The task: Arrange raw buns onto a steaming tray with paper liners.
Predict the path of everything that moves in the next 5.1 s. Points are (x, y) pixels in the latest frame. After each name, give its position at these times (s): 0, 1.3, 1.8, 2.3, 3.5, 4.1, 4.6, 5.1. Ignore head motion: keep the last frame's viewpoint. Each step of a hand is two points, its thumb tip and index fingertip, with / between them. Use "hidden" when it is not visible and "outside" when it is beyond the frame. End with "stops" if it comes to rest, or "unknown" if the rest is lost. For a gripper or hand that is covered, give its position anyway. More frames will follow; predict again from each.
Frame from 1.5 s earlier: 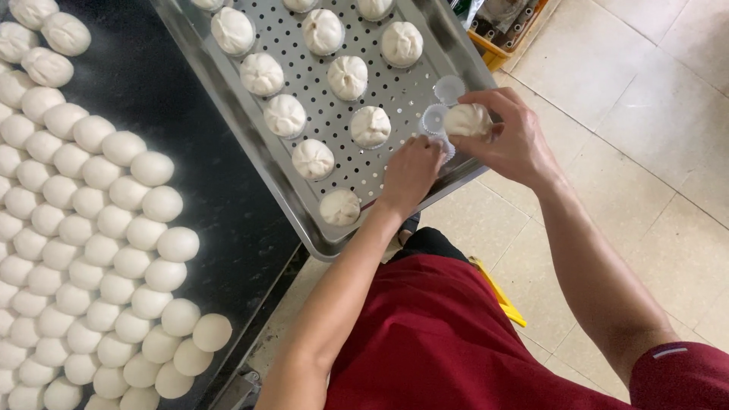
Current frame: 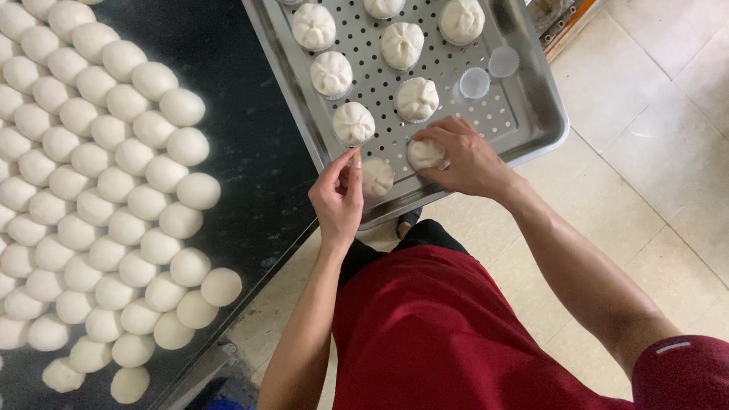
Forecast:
pleated raw bun: outside outside outside outside (549, 65) (506, 77) (467, 96) (467, 97)
left hand: (361, 164)/(358, 149) (289, 204)/(294, 204) (234, 228)/(241, 222) (323, 158)/(328, 148) (474, 113)/(466, 103) (480, 129)/(458, 80) (416, 122)/(408, 107) (345, 131)/(340, 118)
right hand: (423, 177)/(416, 139) (171, 10)/outside outside outside (535, 80)/(555, 46) (489, 99)/(505, 56) (455, 117)/(464, 81) (450, 120)/(467, 77)

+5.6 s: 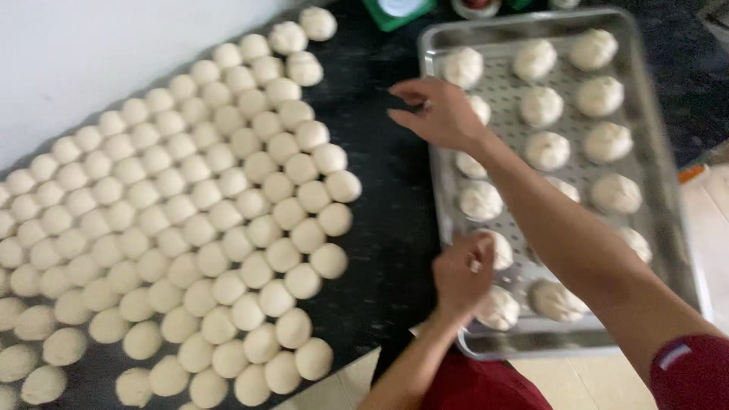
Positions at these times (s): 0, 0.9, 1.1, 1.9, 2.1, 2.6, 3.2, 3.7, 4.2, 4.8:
pleated raw bun: (632, 246) (632, 246) (632, 246) (632, 246) (632, 246) (632, 246) (632, 246) (632, 246) (614, 209) (611, 205)
pleated raw bun: (304, 68) (381, 63) (582, 120) (716, 272) (691, 265) (690, 253) (668, 257) (623, 255) (611, 263) (620, 257)
left hand: (491, 244)/(491, 236) (506, 249)/(501, 238) (521, 249)/(524, 241) (617, 274)/(612, 244) (618, 272)/(614, 230) (622, 264)/(620, 244) (621, 265)/(619, 229) (531, 229)/(524, 218) (492, 230)/(493, 217) (494, 229)/(494, 216)
right hand: (396, 115)/(398, 88) (374, 71)/(389, 40) (557, 136)/(583, 93) (694, 281)/(722, 253) (671, 274)/(696, 243) (664, 262)/(690, 233) (650, 268)/(673, 237) (610, 268)/(625, 232) (586, 227)/(622, 190) (595, 280)/(625, 240)

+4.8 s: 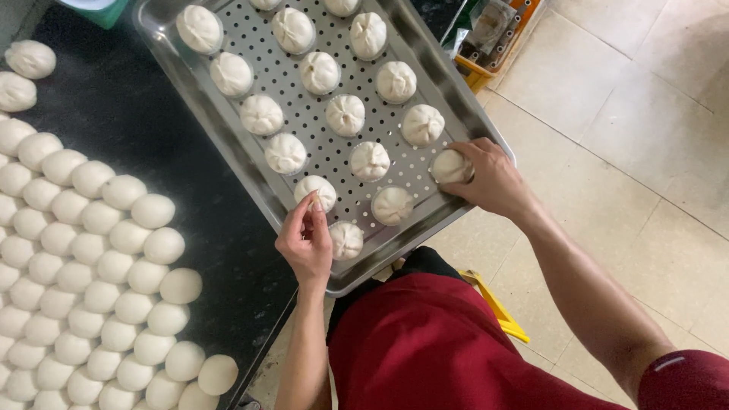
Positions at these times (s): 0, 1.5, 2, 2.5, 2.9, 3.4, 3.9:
pleated raw bun: (392, 205) hidden hidden outside outside outside outside
pleated raw bun: (423, 124) (394, 182) (557, 217) outside outside outside outside
pleated raw bun: (451, 167) (428, 218) (589, 278) outside outside outside outside
perforated metal steaming tray: (328, 100) (320, 147) (533, 146) outside outside outside outside
left hand: (319, 205)/(315, 193) (364, 172)/(353, 161) unknown
right hand: (439, 199)/(452, 148) (435, 152)/(436, 150) (629, 204)/(618, 199) outside outside outside outside

